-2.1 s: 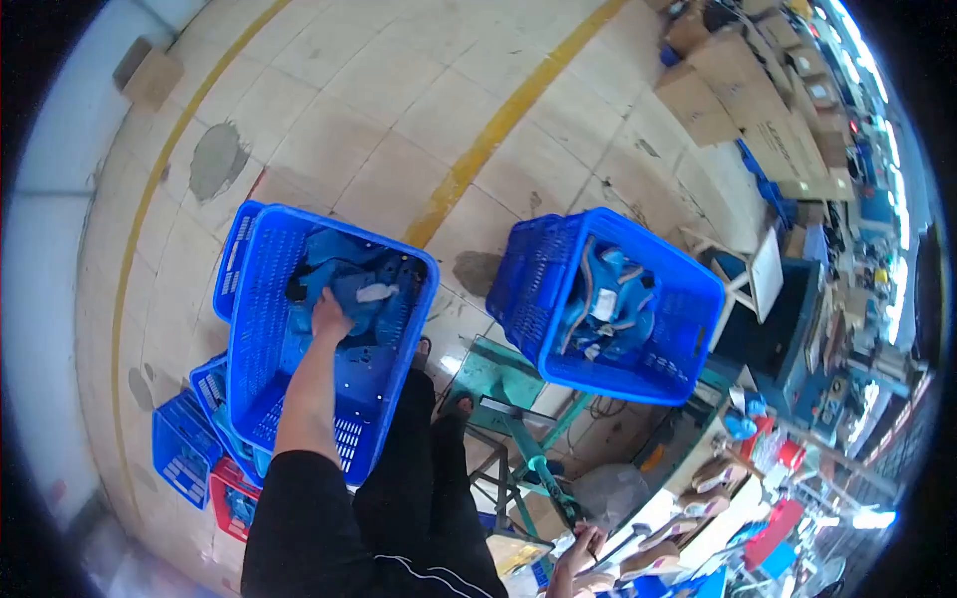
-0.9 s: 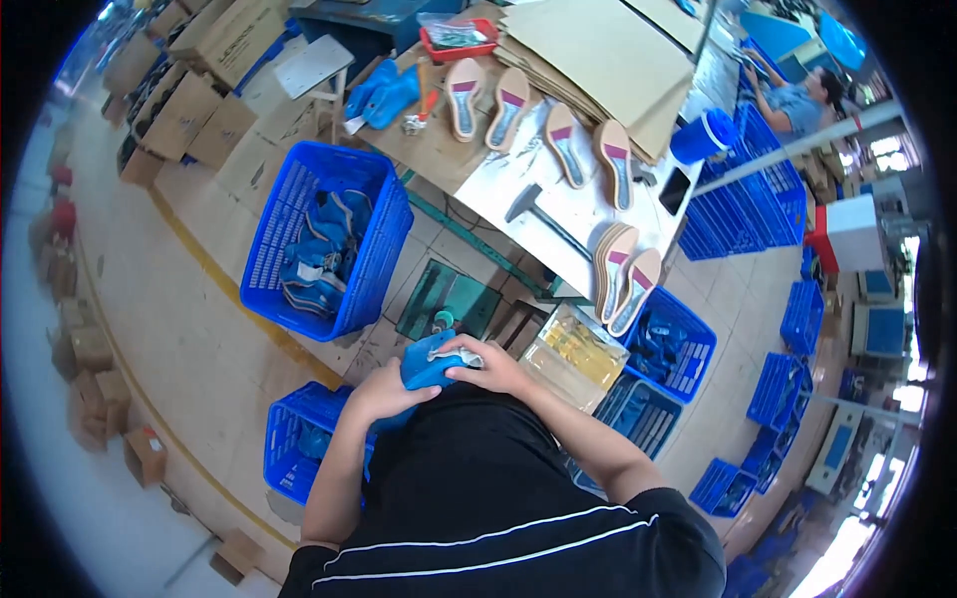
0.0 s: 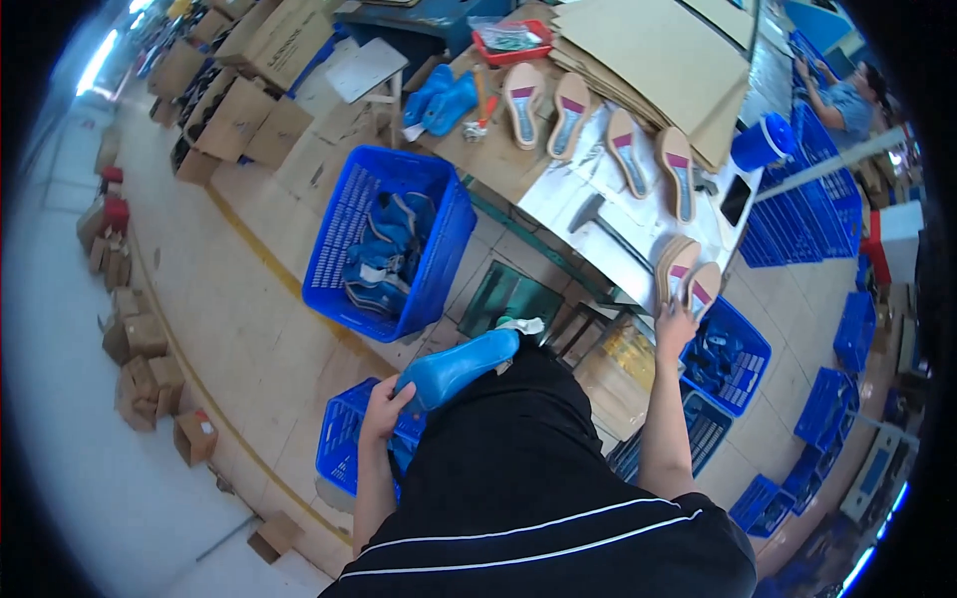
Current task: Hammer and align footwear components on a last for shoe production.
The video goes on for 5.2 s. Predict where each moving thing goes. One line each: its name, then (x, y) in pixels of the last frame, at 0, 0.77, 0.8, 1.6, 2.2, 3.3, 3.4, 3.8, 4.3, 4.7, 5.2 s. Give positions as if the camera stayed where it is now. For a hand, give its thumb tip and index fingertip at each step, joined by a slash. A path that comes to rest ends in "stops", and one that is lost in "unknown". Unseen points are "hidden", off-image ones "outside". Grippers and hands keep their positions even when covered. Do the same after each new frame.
blue plastic shoe last: (456, 369) (441, 353) (440, 352) (451, 376) (455, 377) stops
tan and grey insole: (680, 274) (432, 377) (431, 375) (439, 365) (449, 364) stops
left hand: (414, 384)/(420, 386) (387, 373)/(403, 367) (390, 374)/(403, 367) (417, 390)/(395, 349) (429, 410)/(429, 366) (433, 417)/(437, 380) stops
right hand: (662, 307)/(675, 296) (476, 353)/(472, 347) (466, 356)/(464, 346) (507, 367)/(492, 328) (513, 343)/(502, 328) (512, 343)/(499, 328) (512, 344)/(498, 328) (510, 342)/(498, 327) (514, 332)/(502, 323) stops

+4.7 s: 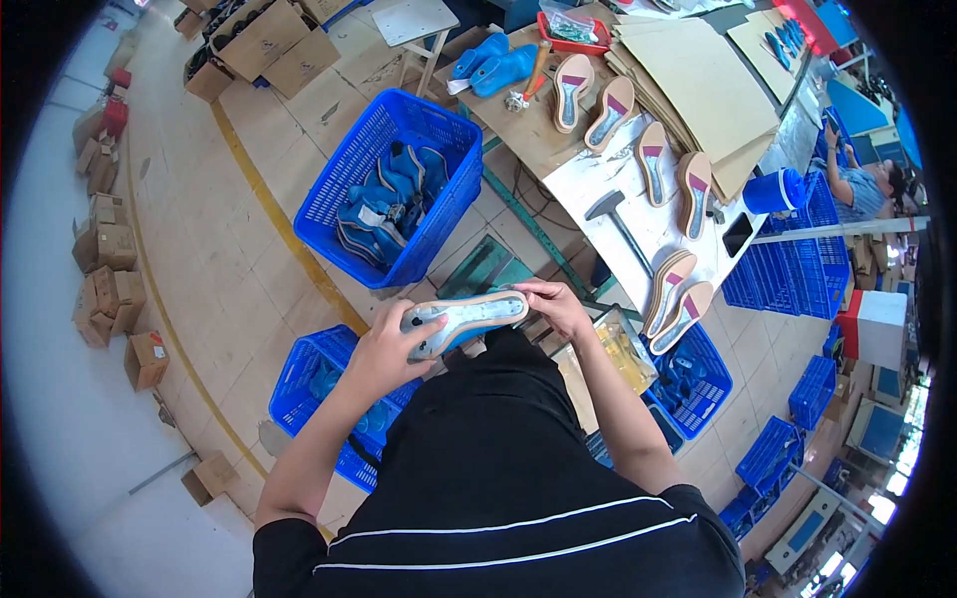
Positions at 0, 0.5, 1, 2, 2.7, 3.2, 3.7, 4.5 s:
black-headed hammer: (619, 224) (619, 224) (619, 224) (619, 224) (620, 220) (617, 208) (538, 335) (704, 410)
right hand: (525, 296)/(514, 286) (526, 298)/(515, 287) (523, 299)/(511, 285) (529, 295)/(512, 277) (623, 236)/(640, 225) (618, 232)/(609, 240) (538, 353)/(555, 362) (727, 430)/(652, 375)

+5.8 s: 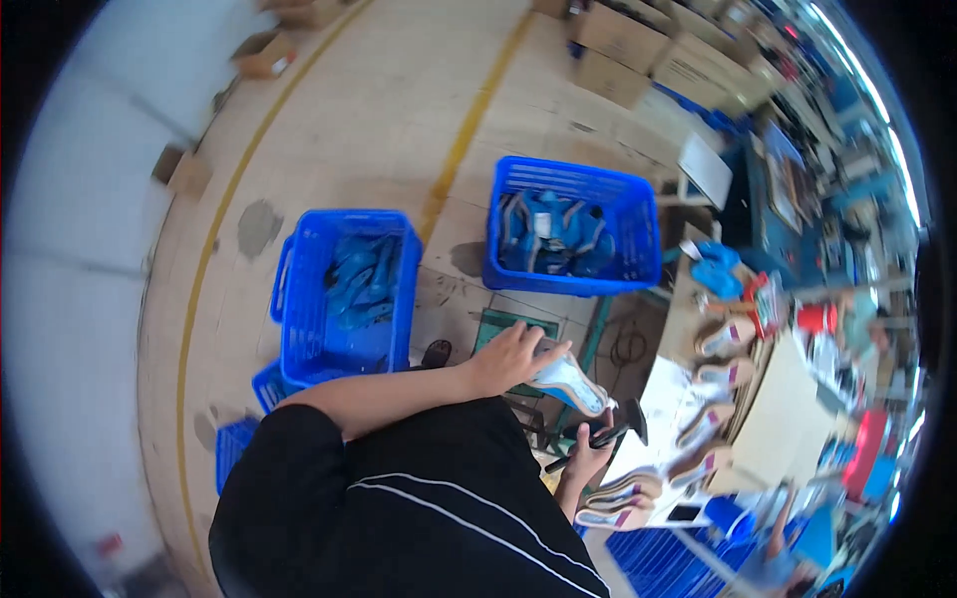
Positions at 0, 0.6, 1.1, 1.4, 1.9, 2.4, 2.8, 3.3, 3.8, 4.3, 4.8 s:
blue plastic shoe last: (561, 392) (446, 334) (371, 339) (350, 340) (350, 340) (350, 340) (350, 340) hidden hidden hidden hidden
tan and grey insole: (570, 378) hidden hidden hidden (338, 343) (338, 343) (338, 343) hidden hidden hidden hidden
black-headed hammer: (616, 431) (562, 364) (522, 387) (559, 425) (565, 466) (565, 494) (572, 457) (619, 456) (639, 453) (658, 432) (652, 432)
blue plastic shoe last: hidden (359, 316) (359, 316) (359, 316) (371, 317) (385, 320) (431, 320) (545, 363) (556, 368) (537, 355) (528, 360)
left hand: (534, 358)/(570, 344) (394, 344)/(397, 321) (338, 363)/(338, 363) (337, 366)/(336, 369) (384, 299)/(390, 323) (391, 329)/(395, 329) (455, 358)/(462, 340) (566, 396)/(566, 386) (570, 392)/(574, 381) (550, 377)/(561, 367) (505, 333)/(512, 334)
right hand: (583, 425)/(600, 418) (563, 346)/(552, 361) (522, 393)/(526, 408) (560, 440)/(557, 458) (554, 467)/(557, 475) (558, 508)/(552, 519) (555, 466)/(552, 478) (600, 457)/(592, 463) (620, 453)/(613, 457) (642, 437)/(648, 439) (605, 495)/(610, 507)

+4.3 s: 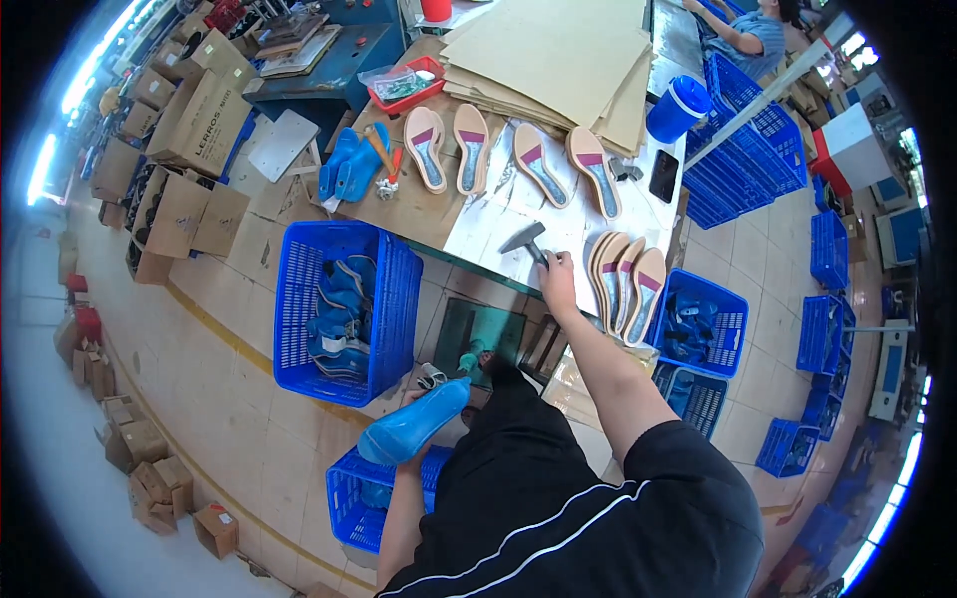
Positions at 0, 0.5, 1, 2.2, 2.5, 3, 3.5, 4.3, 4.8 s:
blue plastic shoe last: (414, 422) (421, 427) (419, 419) (410, 419) (394, 431) (400, 415) (406, 414) stops
tan insole with magenta patch: (628, 280) (623, 277) (586, 277) stops
tan and grey insole: hidden hidden (607, 268) (652, 300) (408, 425) (401, 441) (405, 442) (413, 439) (416, 433)
left hand: (437, 411)/(429, 395) (381, 468)/(396, 441) (372, 449)/(376, 434) (363, 450)/(366, 432) (352, 447)/(363, 426) (367, 431)/(374, 431) (390, 453)/(358, 432) (402, 467)/(401, 442) (408, 466)/(402, 440)
right hand: (540, 264)/(545, 253) (612, 304)/(630, 295) (606, 303)/(596, 300) (650, 316)/(658, 306) (464, 416)/(460, 403) (452, 434)/(421, 396) (463, 418)/(444, 388) (464, 413)/(446, 384) (465, 383)/(450, 374)

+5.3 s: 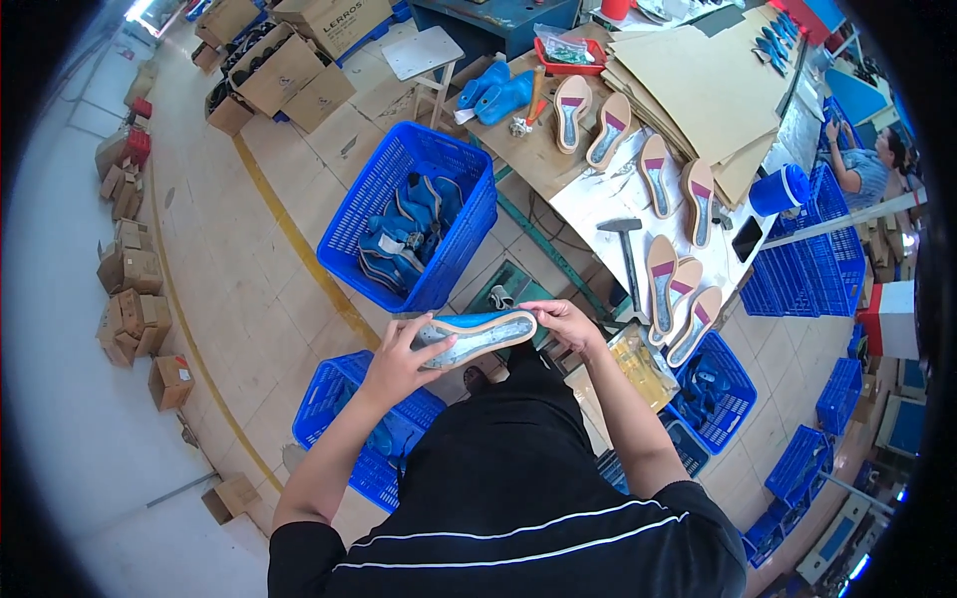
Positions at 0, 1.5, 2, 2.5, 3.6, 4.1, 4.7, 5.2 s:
black-headed hammer: (625, 245) (625, 245) (625, 245) (625, 245) (625, 245) (625, 245) (623, 232) (542, 351)
left hand: (439, 370)/(456, 343) (440, 372)/(458, 345) (438, 372)/(458, 344) (435, 372)/(457, 345) (445, 380)/(460, 346) (463, 373)/(456, 349) (460, 369)/(485, 349) (466, 367)/(485, 345)
right hand: (535, 313)/(520, 306) (529, 346)/(518, 307) (528, 346)/(518, 311) (536, 314)/(519, 306) (527, 347)/(516, 310) (525, 351)/(514, 311) (620, 244)/(633, 247) (543, 371)/(556, 371)

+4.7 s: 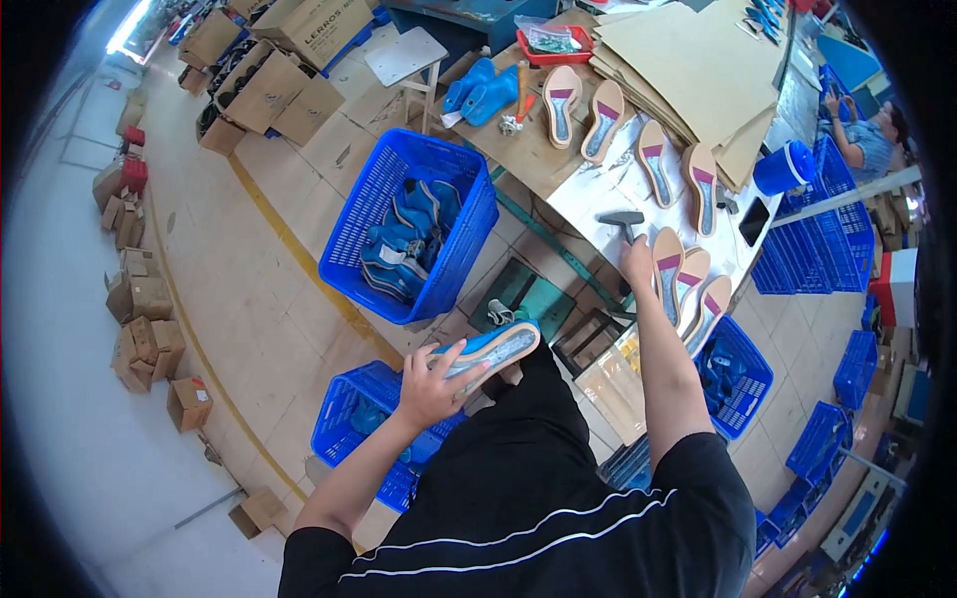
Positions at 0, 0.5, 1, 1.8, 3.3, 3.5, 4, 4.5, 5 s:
black-headed hammer: (627, 229) (540, 372) (560, 373) (583, 346) (474, 327) (479, 328) (492, 329) (499, 341) (538, 347)
blue plastic shoe last: (478, 344) (480, 341) (480, 343) (473, 345) (426, 445) (433, 440) hidden hidden hidden
blue plastic shoe last: hidden hidden hidden hidden (379, 456) (379, 456) (384, 448) (360, 459) (297, 412)
left hand: (465, 385)/(489, 365) (471, 383)/(488, 361) (470, 384)/(488, 362) (471, 381)/(480, 355) (423, 451)/(424, 454) (427, 453)/(433, 457) (391, 421)/(409, 413) (391, 442)/(396, 432) (380, 386)/(372, 365)
right hand: (624, 241)/(638, 243) (547, 385)/(561, 383) (564, 380)/(573, 383) (568, 353)/(581, 354) (475, 355)/(489, 336) (472, 369)/(490, 354) (482, 352)/(500, 345) (489, 367)/(507, 346) (550, 352)/(556, 357)

